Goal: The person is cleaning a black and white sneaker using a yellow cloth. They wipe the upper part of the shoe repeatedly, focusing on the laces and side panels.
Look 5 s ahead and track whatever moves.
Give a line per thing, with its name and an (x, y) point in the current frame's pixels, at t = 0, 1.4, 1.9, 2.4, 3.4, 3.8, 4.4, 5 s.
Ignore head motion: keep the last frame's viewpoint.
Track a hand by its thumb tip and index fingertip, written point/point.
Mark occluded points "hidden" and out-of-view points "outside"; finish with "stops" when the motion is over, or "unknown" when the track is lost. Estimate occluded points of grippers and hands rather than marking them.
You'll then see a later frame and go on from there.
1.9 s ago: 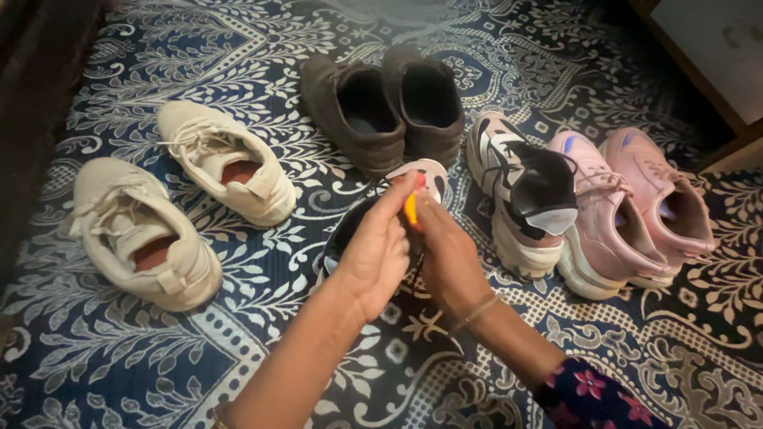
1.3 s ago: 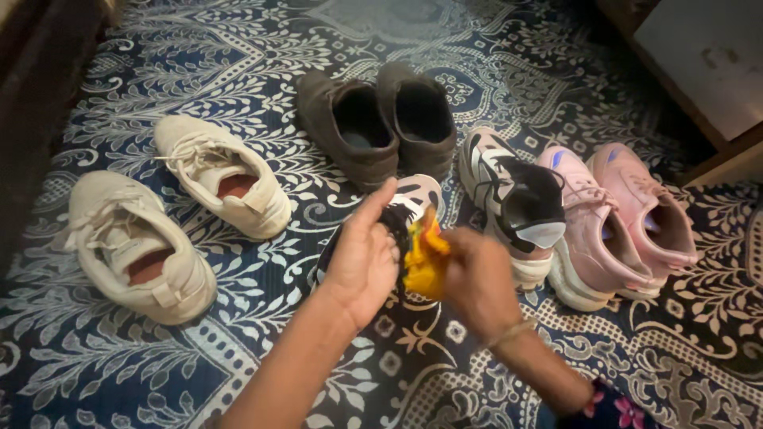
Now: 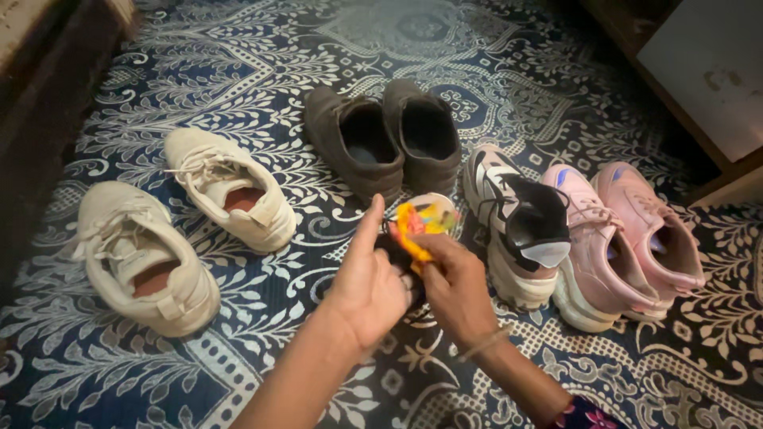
yellow cloth: (420, 226) (426, 222) (434, 235) (439, 228) (400, 216) (387, 248) (415, 206) (425, 191)
left hand: (373, 206)/(425, 222) (372, 205)/(432, 231) (370, 194)/(427, 229) (418, 232)/(435, 237) (349, 173)/(412, 195) (334, 175)/(416, 208) (344, 175)/(414, 203) (353, 177)/(418, 202)
right hand: (428, 265)/(414, 242) (446, 251)/(432, 233) (447, 271)/(435, 247) (435, 280)/(430, 253) (419, 269)/(405, 221) (398, 287)/(383, 253) (423, 259)/(409, 212) (431, 254)/(425, 200)

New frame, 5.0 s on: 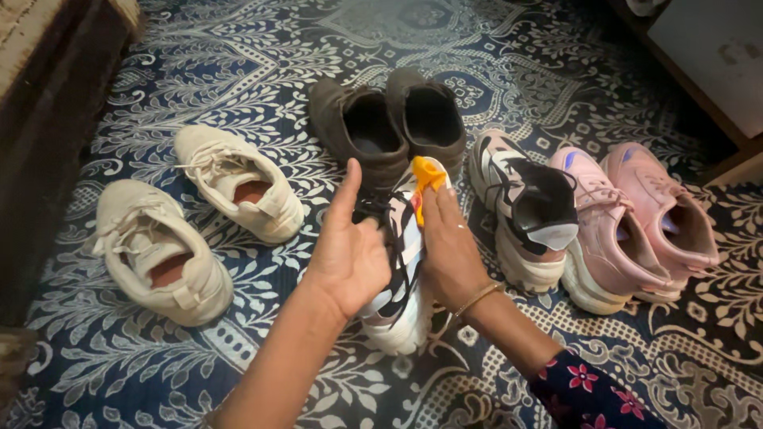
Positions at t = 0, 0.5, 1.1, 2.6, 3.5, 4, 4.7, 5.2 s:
yellow cloth: (427, 182) (415, 192) (412, 226) (410, 221) (401, 222) (399, 215) (408, 262) (414, 237)
left hand: (352, 169)/(419, 193) (346, 165)/(415, 192) (337, 163)/(412, 184) (341, 166)/(408, 188) (339, 166)/(409, 184) (353, 169)/(415, 193) (388, 214)/(399, 207) (385, 252)/(392, 229)
right hand: (435, 245)/(427, 191) (422, 241)/(417, 192) (426, 275)/(419, 227) (419, 251)/(416, 209) (414, 274)/(411, 218) (420, 253)/(414, 199) (424, 281)/(416, 260) (410, 281)/(409, 256)

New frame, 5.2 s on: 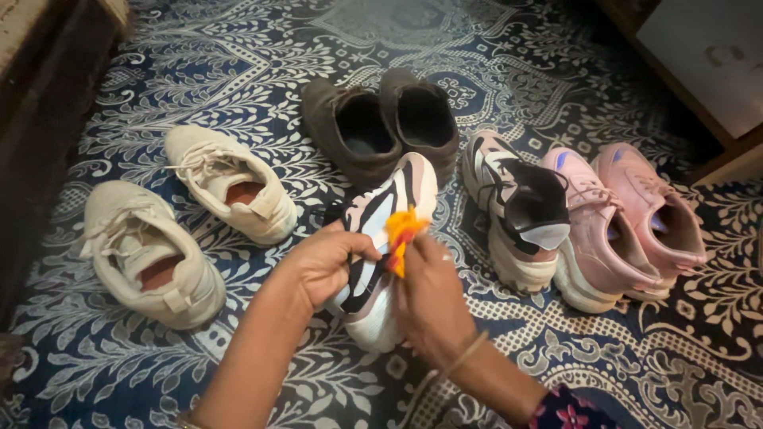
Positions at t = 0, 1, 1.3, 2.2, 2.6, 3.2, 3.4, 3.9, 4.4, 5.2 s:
black, white and pink sneaker: (379, 253) (372, 245) (375, 258) (371, 271) (377, 266) (383, 266) (379, 261) (380, 265) (381, 259) (386, 272)
yellow cloth: (403, 235) (370, 253) (377, 220) (362, 282) (380, 239) (393, 229) (381, 264) (406, 260) (368, 334) (420, 213)
left hand: (374, 250)/(382, 227) (359, 233)/(376, 226) (362, 230)/(378, 222) (348, 258)/(364, 270) (361, 247)/(374, 258) (360, 247)/(377, 256) (359, 246)/(376, 254) (369, 249)/(384, 249) (364, 243)/(379, 250) (404, 276)/(396, 271)
right hand: (400, 278)/(398, 253) (378, 291)/(367, 242) (399, 255)/(386, 210) (390, 305)/(369, 275) (384, 282)/(383, 231) (413, 258)/(402, 222) (408, 306)/(387, 268) (422, 268)/(413, 256) (389, 364)/(377, 345) (432, 251)/(425, 219)

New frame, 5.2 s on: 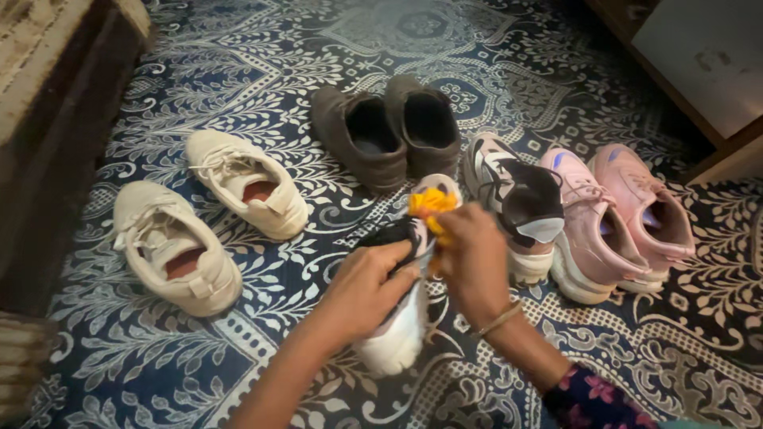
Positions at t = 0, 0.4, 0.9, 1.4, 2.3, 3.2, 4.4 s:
black, white and pink sneaker: (402, 265) (394, 247) (390, 252) (398, 256) (389, 242) (381, 250) (376, 254)
yellow cloth: (433, 212) (437, 206) (418, 237) (418, 250) (412, 224) (411, 238) (435, 204)
left hand: (419, 268)/(411, 264) (399, 281)/(404, 267) (401, 302)/(409, 280) (402, 235)/(413, 239) (401, 252)/(402, 242) (364, 221)/(368, 226) (312, 213)/(395, 202)
right hand: (444, 248)/(437, 217) (445, 232)/(446, 205) (437, 260)/(420, 241) (414, 271)/(411, 246) (430, 246)/(411, 222) (431, 273)/(399, 220) (444, 212)/(450, 161)

